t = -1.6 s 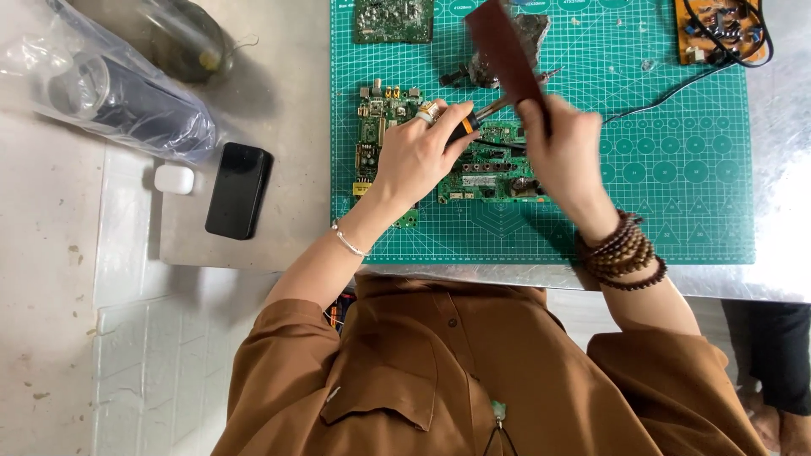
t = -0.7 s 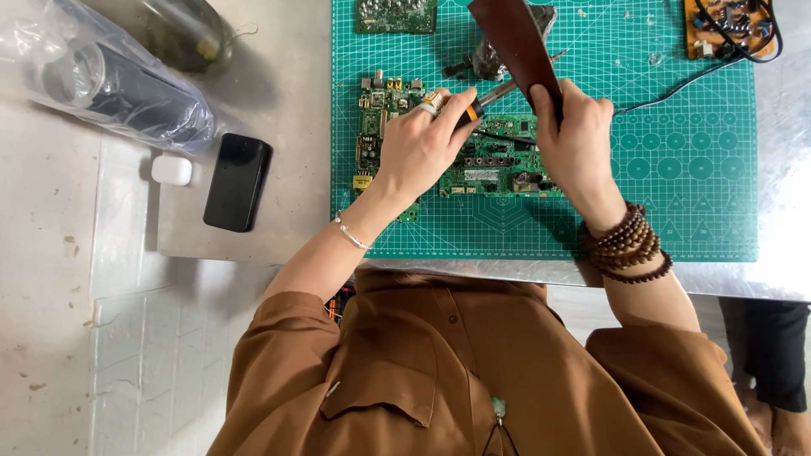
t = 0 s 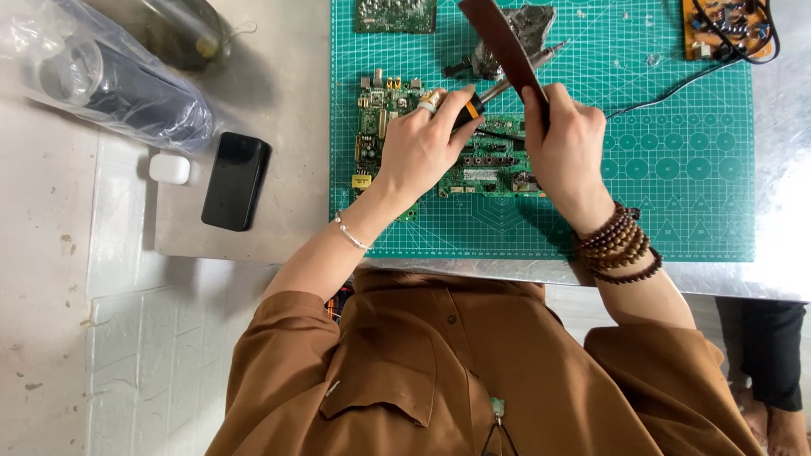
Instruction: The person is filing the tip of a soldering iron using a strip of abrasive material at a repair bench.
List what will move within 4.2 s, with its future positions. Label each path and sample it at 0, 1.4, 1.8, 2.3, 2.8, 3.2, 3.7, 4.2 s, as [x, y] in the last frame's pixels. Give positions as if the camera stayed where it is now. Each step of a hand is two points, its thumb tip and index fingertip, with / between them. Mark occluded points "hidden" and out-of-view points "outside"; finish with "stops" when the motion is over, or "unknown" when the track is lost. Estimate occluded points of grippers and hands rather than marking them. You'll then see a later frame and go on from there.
reddish-brown sandpaper strip: [511, 57] [498, 63] [488, 68] [482, 72] [485, 67] [472, 78] [470, 79] [482, 69]
right hand: [527, 93]/[533, 117] [516, 100]/[522, 122] [511, 104]/[517, 125] [510, 105]/[518, 123] [510, 99]/[517, 117] [498, 110]/[511, 126] stops

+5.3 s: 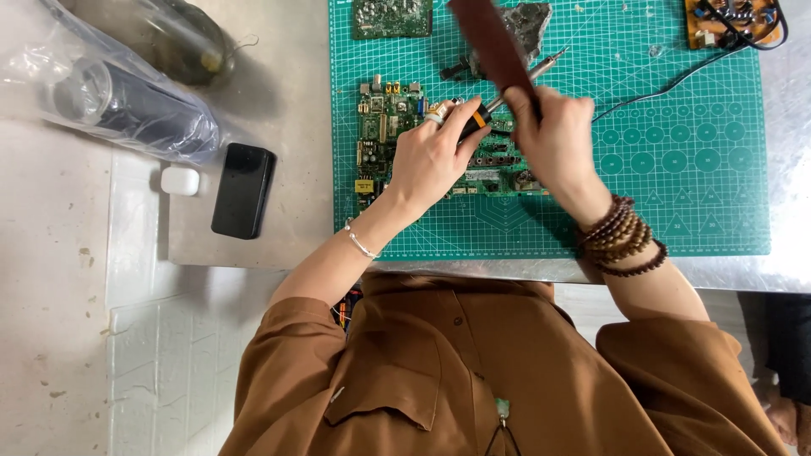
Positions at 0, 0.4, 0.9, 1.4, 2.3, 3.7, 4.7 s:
soldering iron with black and orange handle: [485, 113] [483, 112] [482, 113] [485, 113] [485, 118] [481, 116] [484, 131]
reddish-brown sandpaper strip: [499, 56] [513, 47] [528, 45] [501, 56] [585, 33] [575, 61] [484, 78]
left hand: [485, 134]/[479, 104] [480, 130]/[475, 99] [480, 130]/[474, 100] [484, 135]/[480, 108] [486, 140]/[479, 107] [476, 124]/[495, 129] [474, 120]/[470, 160]
right hand: [505, 90]/[517, 122] [516, 81]/[513, 105] [529, 73]/[526, 97] [503, 89]/[510, 132] [576, 51]/[565, 91] [563, 84]/[558, 124] [495, 110]/[507, 147]

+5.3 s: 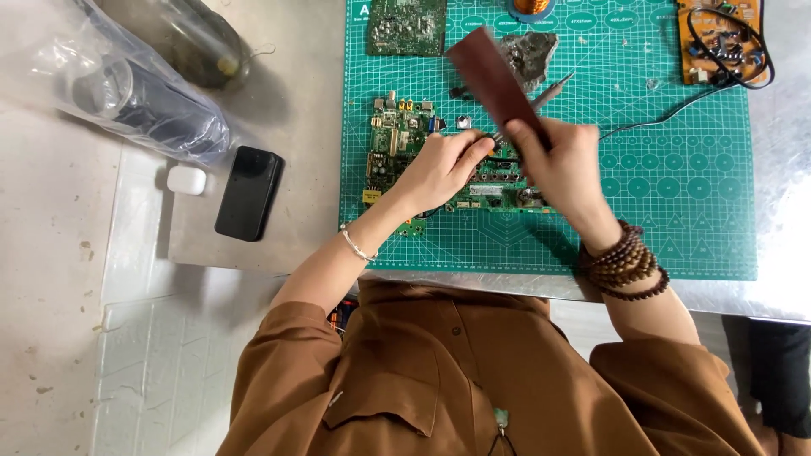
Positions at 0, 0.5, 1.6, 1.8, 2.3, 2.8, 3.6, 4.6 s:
reddish-brown sandpaper strip: [499, 91] [489, 98] [497, 91] [493, 93] [518, 78] [543, 64] [534, 69] [499, 89]
left hand: [488, 141]/[484, 163] [491, 143]/[491, 152] [492, 147]/[492, 143] [498, 148]/[497, 140] [493, 149]/[494, 144] [497, 150]/[493, 158] [485, 132]/[490, 172] [473, 127]/[497, 171]
right hand: [511, 123]/[520, 160] [498, 129]/[520, 165] [506, 124]/[527, 161] [501, 124]/[519, 162] [517, 111]/[529, 153] [541, 96]/[542, 143] [537, 102]/[546, 140] [505, 121]/[524, 159]

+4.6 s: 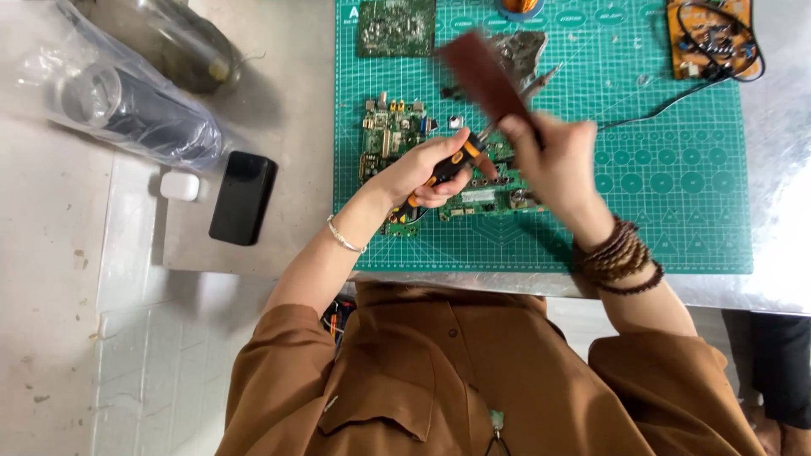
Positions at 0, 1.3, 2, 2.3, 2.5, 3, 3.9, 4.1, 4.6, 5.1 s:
soldering iron with black and orange handle: [476, 143] [484, 144] [485, 143] [478, 139] [483, 141] [483, 137] [487, 134] [484, 132] [481, 134] [477, 127]
reddish-brown sandpaper strip: [490, 89] [488, 86] [530, 65] [522, 95] [536, 77] [537, 71] [541, 65] [541, 69] [542, 68] [511, 96]
left hand: [466, 127]/[491, 171] [476, 136]/[481, 176] [481, 135]/[470, 171] [471, 128]/[482, 158] [469, 134]/[484, 145] [474, 137]/[485, 146] [480, 141]/[488, 135] [479, 143]/[483, 136] [475, 142]/[484, 140] [468, 128]/[480, 130]
right hand: [498, 121]/[518, 158] [498, 118]/[517, 151] [541, 94]/[542, 141] [529, 122]/[522, 148] [550, 102]/[531, 146] [551, 97]/[547, 137] [549, 94]/[539, 143] [553, 98]/[545, 139] [550, 89]/[542, 144] [501, 146]/[517, 143]

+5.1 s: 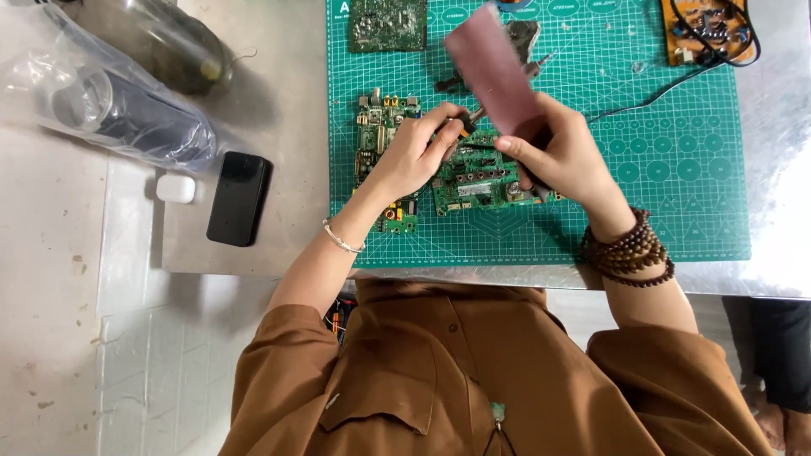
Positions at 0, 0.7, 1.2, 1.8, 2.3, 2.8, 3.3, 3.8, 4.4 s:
reddish-brown sandpaper strip: [502, 89] [579, 62] [555, 59] [579, 73] [574, 78] [569, 77] [597, 71] [567, 71] [559, 64]
left hand: [460, 122]/[472, 124] [470, 139]/[471, 128] [471, 144]/[469, 120] [470, 145]/[469, 115] [465, 137]/[463, 111] [469, 145]/[478, 119] [457, 127]/[452, 96] [464, 132]/[464, 109] [458, 121]/[459, 99]
right hand: [494, 140]/[509, 135] [573, 90]/[576, 93] [561, 92]/[561, 116] [567, 86]/[558, 122] [558, 91]/[556, 130] [560, 91]/[554, 129] [586, 79]/[571, 118] [556, 91]/[555, 128] [555, 89]/[553, 131]

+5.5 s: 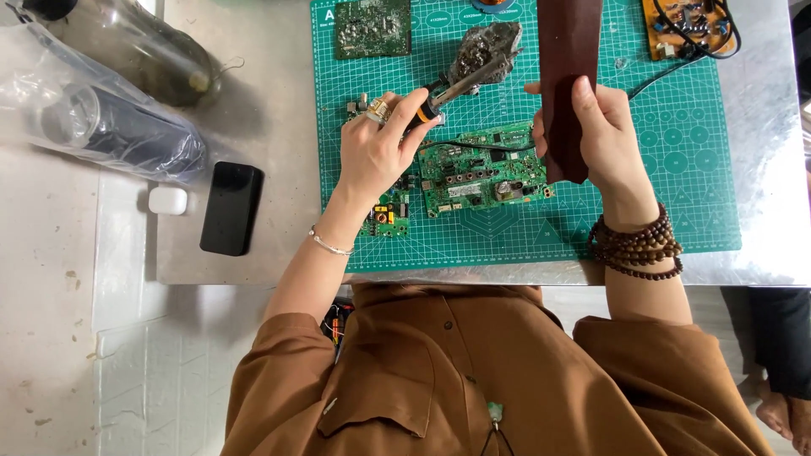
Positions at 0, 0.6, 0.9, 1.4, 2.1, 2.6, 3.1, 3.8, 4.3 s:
soldering iron with black and orange handle: [431, 108] [437, 120] [437, 123] [444, 134] [448, 138] [452, 146] [456, 153] [463, 152] [457, 141]
reddish-brown sandpaper strip: [568, 76] [582, 70] [583, 77] [570, 75] [575, 77] [548, 76] [553, 67] [569, 65] [597, 91]
left hand: [436, 119]/[425, 92] [440, 134]/[432, 104] [439, 140]/[434, 105] [439, 142]/[445, 124] [442, 147]/[455, 131] [447, 149]/[456, 159] [447, 147]/[474, 174] [452, 148]/[480, 173] [447, 138]/[478, 155]
right hand: [575, 79]/[527, 90] [571, 91]/[559, 111] [571, 94]/[558, 105] [560, 103]/[556, 112] [569, 90]/[566, 113] [543, 98]/[544, 114] [549, 100]/[546, 120] [556, 84]/[554, 115] [617, 63]/[568, 88]

